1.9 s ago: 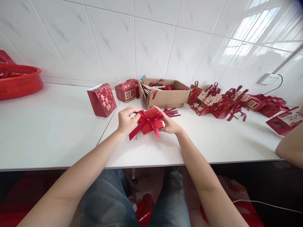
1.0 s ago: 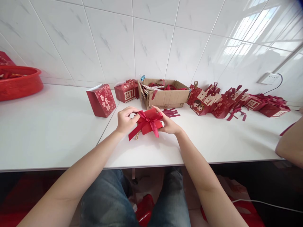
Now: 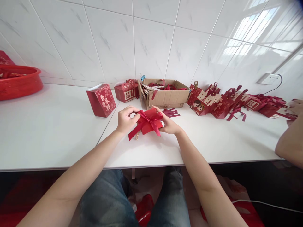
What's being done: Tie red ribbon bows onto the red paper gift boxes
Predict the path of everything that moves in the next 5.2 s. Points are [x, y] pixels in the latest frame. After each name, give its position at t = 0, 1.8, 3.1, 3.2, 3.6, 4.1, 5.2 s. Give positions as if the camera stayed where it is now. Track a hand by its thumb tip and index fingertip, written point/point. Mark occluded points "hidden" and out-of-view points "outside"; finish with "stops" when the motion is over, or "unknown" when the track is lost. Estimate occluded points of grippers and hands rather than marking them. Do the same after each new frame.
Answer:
red gift box with ribbon bow: [149, 122] [221, 120] stops
red floral gift box with gold characters: [101, 101] [105, 96] [140, 125] [139, 126] [140, 126] [142, 128] [130, 115]
left hand: [140, 113]/[141, 114] [122, 103]/[111, 95] [139, 111]/[137, 112] [139, 110]/[135, 113] [139, 111]/[137, 111] [140, 114]/[141, 112] [129, 104]/[123, 105]
right hand: [154, 131]/[153, 106] [177, 121]/[184, 109] [158, 108]/[153, 111] [157, 109]/[152, 109] [150, 113]/[152, 108] [152, 114]/[152, 113] [148, 123]/[146, 118]

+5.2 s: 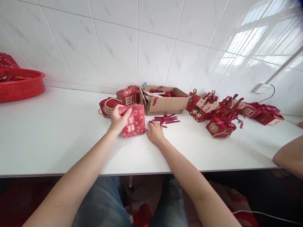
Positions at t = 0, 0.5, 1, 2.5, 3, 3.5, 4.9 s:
red floral gift box with gold characters: [133, 121] [134, 121] [133, 120] [133, 119] [133, 120] [134, 120] [139, 116]
dark red ribbon strip: hidden hidden hidden [171, 87] [167, 111] [160, 133] [155, 137]
left hand: [131, 109]/[126, 110] [132, 110]/[126, 112] [132, 110]/[126, 113] [131, 111]/[127, 113] [133, 111]/[127, 113] [133, 111]/[127, 113] [155, 130]/[155, 127]
right hand: [149, 128]/[147, 124] [158, 115]/[155, 108] [168, 101]/[164, 101] [171, 89]/[171, 89] [168, 111]/[168, 113] [166, 128]/[162, 129] [155, 128]/[158, 125]

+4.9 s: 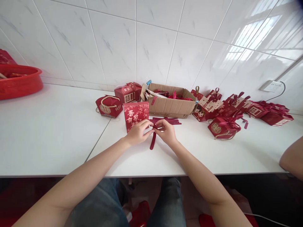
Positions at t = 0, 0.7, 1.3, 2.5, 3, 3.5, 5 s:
red floral gift box with gold characters: [136, 116] [136, 116] [136, 116] [136, 116] [136, 116] [136, 116] [146, 128]
dark red ribbon strip: [153, 138] [152, 129] [153, 134] [151, 136] [151, 139] [149, 139] [150, 137]
left hand: [153, 130]/[154, 127] [152, 129]/[152, 130] [154, 131]/[152, 132] [154, 132]/[151, 135] [153, 134]/[152, 138] [154, 136]/[152, 140] [139, 120]/[142, 116]
right hand: [153, 129]/[156, 126] [154, 135]/[153, 129] [156, 134]/[153, 136] [154, 136]/[150, 139] [154, 138]/[151, 141] [153, 138]/[150, 142] [155, 136]/[154, 137]

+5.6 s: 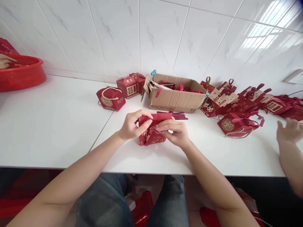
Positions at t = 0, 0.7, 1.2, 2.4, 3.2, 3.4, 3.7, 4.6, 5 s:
red floral gift box with gold characters: [153, 129] [153, 132] [153, 135] [164, 128] [159, 144] [160, 139] [159, 137] [162, 137] [162, 131]
dark red ribbon strip: [151, 131] [159, 127] [158, 129] [148, 127] [161, 117] [158, 121] [158, 122] [159, 128] [157, 129]
left hand: [149, 122]/[151, 119] [153, 126]/[154, 116] [150, 128]/[153, 122] [146, 129]/[144, 128] [167, 102]/[166, 99] [164, 119]/[167, 114] [166, 123]/[166, 124] [164, 128]/[168, 131] [158, 131]/[162, 129]
right hand: [160, 129]/[156, 133] [162, 126]/[160, 127] [161, 129]/[160, 130] [172, 116]/[178, 120] [164, 138]/[172, 140] [164, 136]/[172, 138] [165, 135]/[172, 136] [164, 134]/[172, 136] [164, 133]/[169, 135]

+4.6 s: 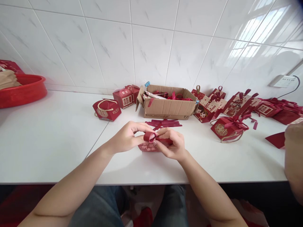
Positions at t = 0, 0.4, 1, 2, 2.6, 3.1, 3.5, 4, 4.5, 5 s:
red floral gift box with gold characters: [151, 146] [152, 140] [155, 138] [156, 137] [156, 137] [155, 137] [155, 136] [157, 134] [158, 134] [162, 143]
dark red ribbon strip: [149, 137] [148, 138] [148, 140] [148, 140] [150, 136] [152, 133] [151, 128] [151, 127] [151, 127] [163, 130]
left hand: [153, 137]/[157, 139] [149, 139]/[153, 137] [152, 138]/[154, 138] [151, 135]/[154, 136] [150, 136]/[154, 131] [150, 137]/[148, 127] [149, 132]/[145, 120] [150, 135]/[146, 121] [152, 138]/[144, 123] [157, 146]/[154, 128]
right hand: [155, 143]/[161, 144] [154, 141]/[159, 143] [154, 139]/[153, 135] [155, 136]/[154, 132] [156, 134]/[157, 135] [155, 136]/[158, 135] [153, 132]/[157, 133] [157, 133]/[156, 129] [162, 132]/[157, 136] [165, 137]/[168, 137]

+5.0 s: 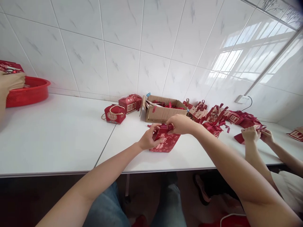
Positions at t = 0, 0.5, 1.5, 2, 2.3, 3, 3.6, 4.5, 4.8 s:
red floral gift box with gold characters: [164, 140] [166, 140] [191, 123] stops
red gift box with rope handle: [115, 114] [115, 114] [121, 116] [152, 132] [151, 131] [136, 125] [137, 126] [129, 122] [129, 121]
dark red ribbon strip: [168, 127] [174, 125] hidden hidden hidden hidden hidden hidden hidden
left hand: [164, 140]/[161, 126] [165, 138]/[161, 126] [124, 119]/[112, 109] [140, 128]/[141, 126] [130, 118]/[134, 114] [134, 120]/[135, 118] [131, 123]/[135, 120] [124, 117]/[126, 115] [125, 116]/[126, 115]
right hand: [169, 133]/[172, 132] [171, 139]/[170, 128] [191, 128]/[203, 123] [163, 120]/[159, 118] [161, 128]/[158, 116] [168, 126]/[164, 124] [145, 138]/[149, 124] [159, 114]/[160, 108] [163, 119]/[163, 114]

